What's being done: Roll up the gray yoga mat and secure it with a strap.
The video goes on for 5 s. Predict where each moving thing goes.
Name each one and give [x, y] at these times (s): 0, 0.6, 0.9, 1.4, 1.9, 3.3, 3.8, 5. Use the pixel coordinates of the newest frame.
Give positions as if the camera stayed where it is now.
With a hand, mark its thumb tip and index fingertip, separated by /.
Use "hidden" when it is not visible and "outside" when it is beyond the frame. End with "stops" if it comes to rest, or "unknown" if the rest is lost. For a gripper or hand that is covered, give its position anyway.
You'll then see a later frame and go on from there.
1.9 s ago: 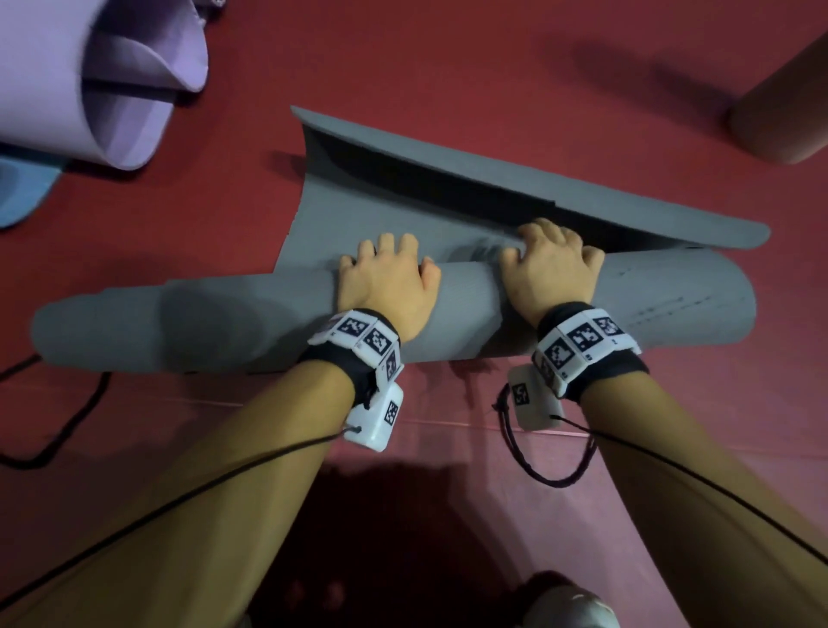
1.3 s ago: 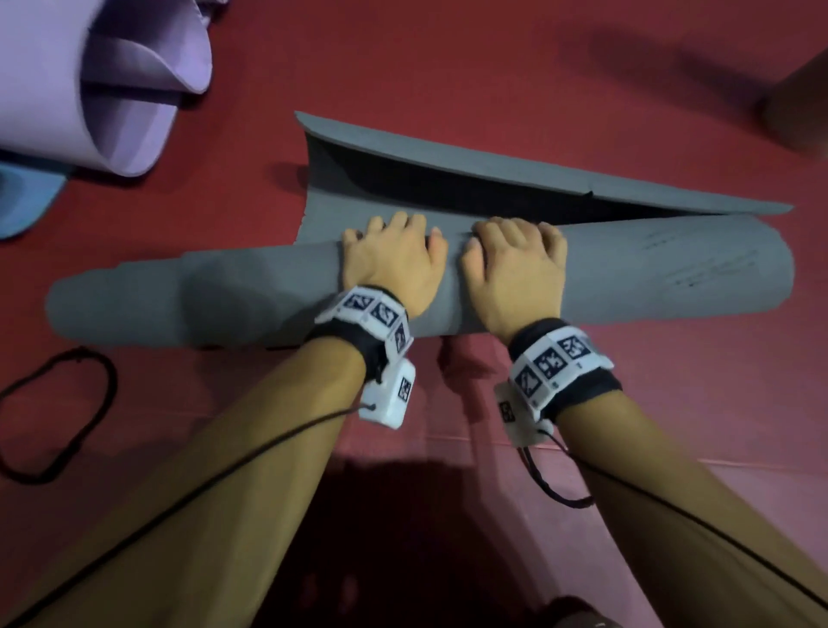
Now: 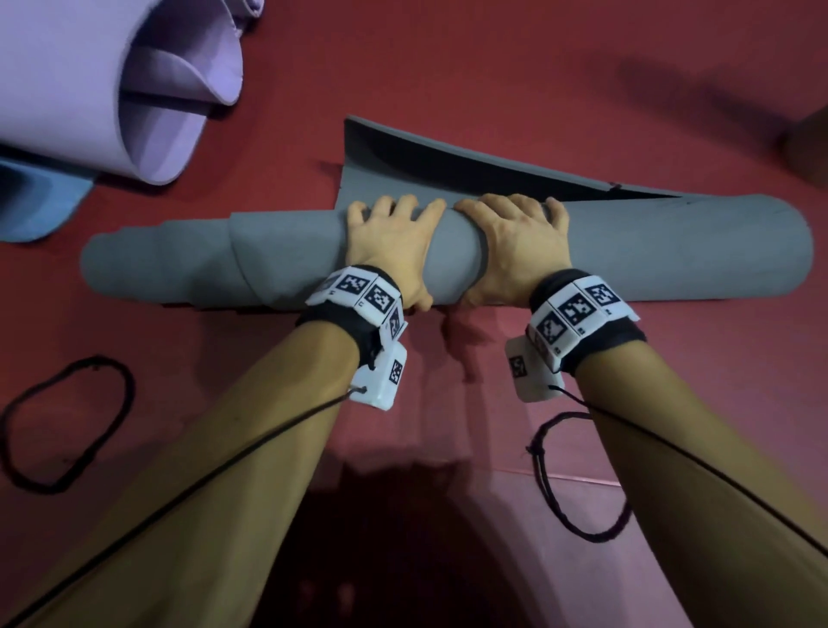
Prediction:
gray yoga mat: [453, 253] [451, 335] [450, 312] [435, 280] [420, 254] hidden hidden hidden
left hand: [427, 311]/[434, 210] [453, 393]/[441, 295] [442, 285]/[425, 255] [413, 212]/[400, 232] [379, 203]/[377, 211] unknown
right hand: [462, 306]/[463, 209] [461, 317]/[466, 285] [462, 253]/[471, 269] [412, 332]/[437, 237] [422, 319]/[418, 207] unknown

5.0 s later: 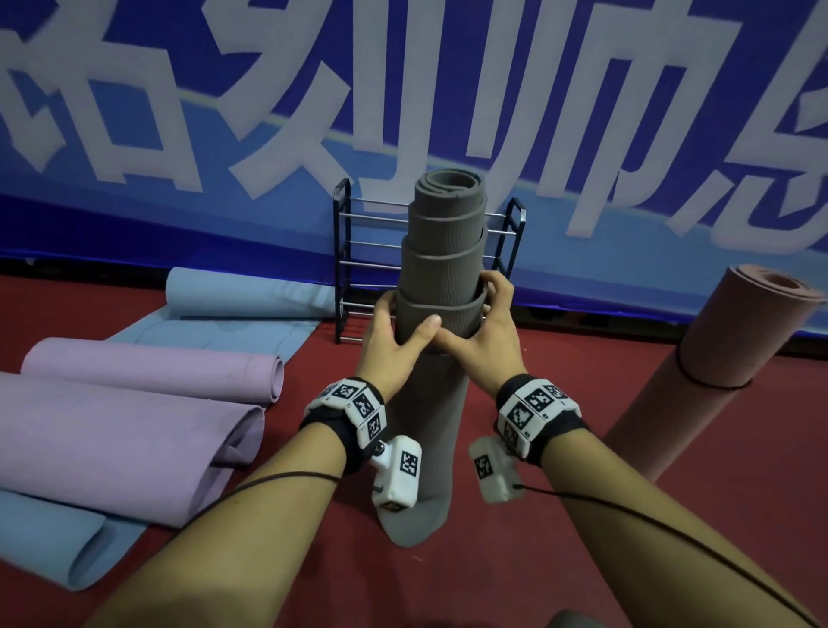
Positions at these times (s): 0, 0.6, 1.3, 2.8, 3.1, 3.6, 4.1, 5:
gray yoga mat: [433, 363] [437, 403] [444, 397] [425, 402] [431, 386] stops
black loop strap: outside outside outside outside outside outside outside [477, 523]
left hand: [439, 315]/[406, 289] [448, 319]/[410, 285] [472, 298]/[462, 277] [403, 345]/[407, 279] [400, 418]/[394, 373] outside outside [464, 504]/[461, 506]
right hand: [427, 326]/[478, 275] [443, 325]/[472, 286] [451, 315]/[480, 291] [423, 329]/[458, 292] [450, 408]/[477, 369] outside outside [499, 509]/[497, 507]

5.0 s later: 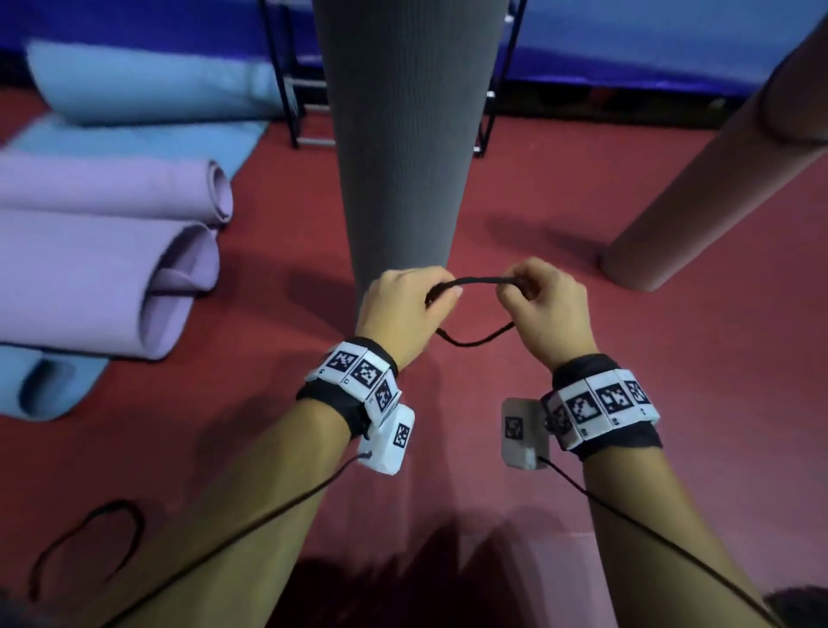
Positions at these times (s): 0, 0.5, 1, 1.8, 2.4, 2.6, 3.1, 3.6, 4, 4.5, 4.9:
gray yoga mat: [408, 142] [408, 142] [408, 142] [408, 142] [408, 142] [408, 142] [408, 142] [391, 88] [386, 73] outside outside
black loop strap: [476, 308] hidden outside outside [398, 165] [396, 225] [413, 232] stops
left hand: [458, 291]/[454, 294] outside outside outside [332, 157]/[331, 156] [331, 223]/[334, 217] [335, 138]/[327, 128] outside outside outside outside
right hand: [504, 296]/[501, 293] outside outside outside [450, 181]/[454, 186] [442, 229]/[443, 230] [460, 150]/[461, 144] outside outside outside outside

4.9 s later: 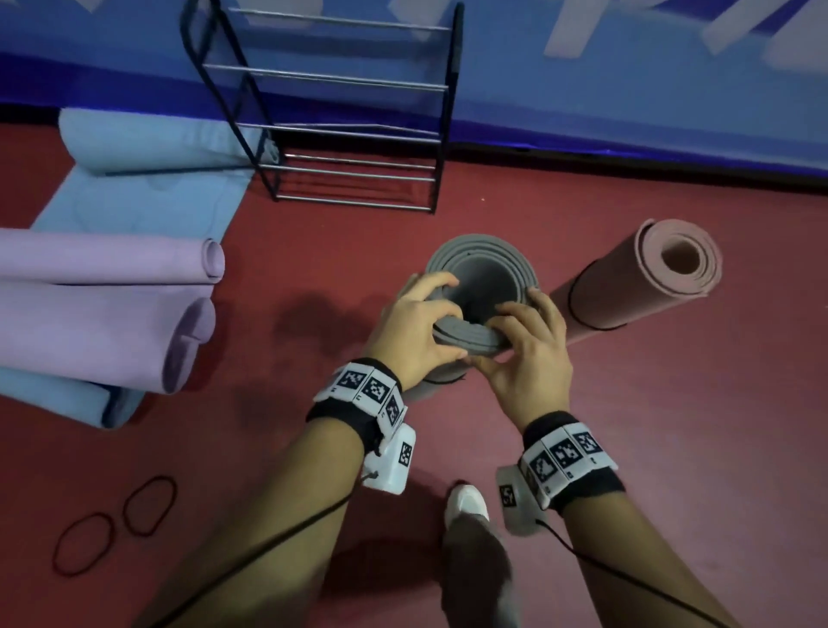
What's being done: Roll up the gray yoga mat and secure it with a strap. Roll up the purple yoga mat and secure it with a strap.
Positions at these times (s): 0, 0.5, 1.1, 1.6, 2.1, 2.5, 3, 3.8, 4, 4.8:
gray yoga mat: [468, 317] [586, 311] [553, 353] stops
purple yoga mat: [103, 311] [103, 311] [103, 311] [103, 311] [106, 301] [111, 302] [164, 306] [181, 305] [215, 298] [287, 290]
left hand: [470, 352]/[463, 327] [564, 353]/[563, 327] [362, 306]/[356, 296] [123, 358]/[113, 350] [167, 370]/[154, 341] [186, 362]/[172, 334] [226, 353]/[207, 314] [212, 368]/[214, 346] [240, 354]/[247, 340] [297, 352]/[293, 326]
right hand: [471, 355]/[494, 332] [572, 362]/[588, 341] [416, 317]/[424, 310] [169, 342]/[173, 327] [182, 345]/[175, 333] [183, 337]/[183, 326] [275, 330]/[273, 317] [264, 351]/[245, 342] [289, 343]/[274, 334] [297, 368]/[295, 324]

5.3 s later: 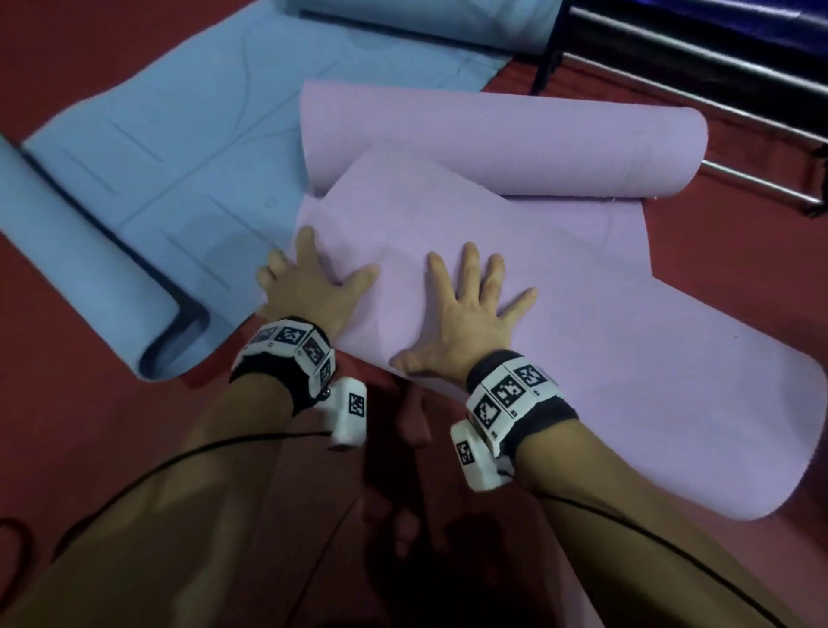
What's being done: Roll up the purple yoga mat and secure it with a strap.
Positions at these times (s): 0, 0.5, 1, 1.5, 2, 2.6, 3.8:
purple yoga mat: [530, 272] [515, 268] [545, 268] [511, 372] [507, 493] outside outside
left hand: [366, 261]/[297, 228] [396, 253]/[379, 250] [376, 224]/[335, 187] [434, 388]/[436, 330] [410, 565]/[417, 485] outside [284, 591]/outside
right hand: [397, 364]/[435, 255] [421, 356]/[460, 260] [439, 372]/[480, 284] [470, 483]/[497, 428] [466, 621]/[507, 545] outside outside

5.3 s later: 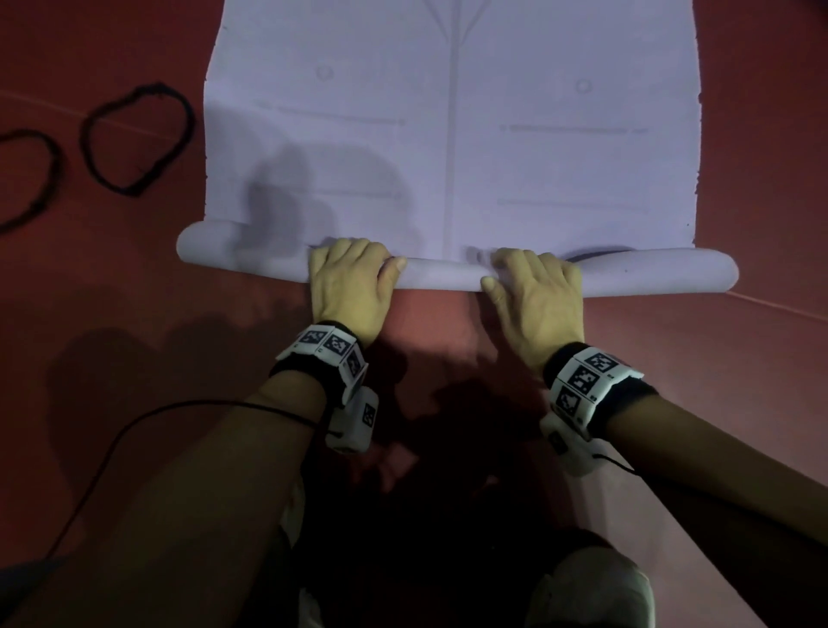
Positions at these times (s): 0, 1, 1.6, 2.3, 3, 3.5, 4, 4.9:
purple yoga mat: [453, 149] [454, 113] [454, 88] [457, 65] [462, 40] [474, 67] [477, 82] [479, 45]
left hand: [397, 256]/[383, 268] [389, 244]/[372, 238] [401, 228]/[389, 215] [415, 188]/[401, 178] [431, 186]/[410, 163] [447, 220]/[421, 216] [420, 209]/[410, 207] [417, 146]/[407, 173]
right hand: [492, 276]/[498, 262] [497, 258]/[504, 228] [501, 225]/[499, 212] [488, 179]/[489, 181] [467, 204]/[491, 169] [489, 239]/[507, 218] [499, 219]/[504, 213] [513, 158]/[519, 168]

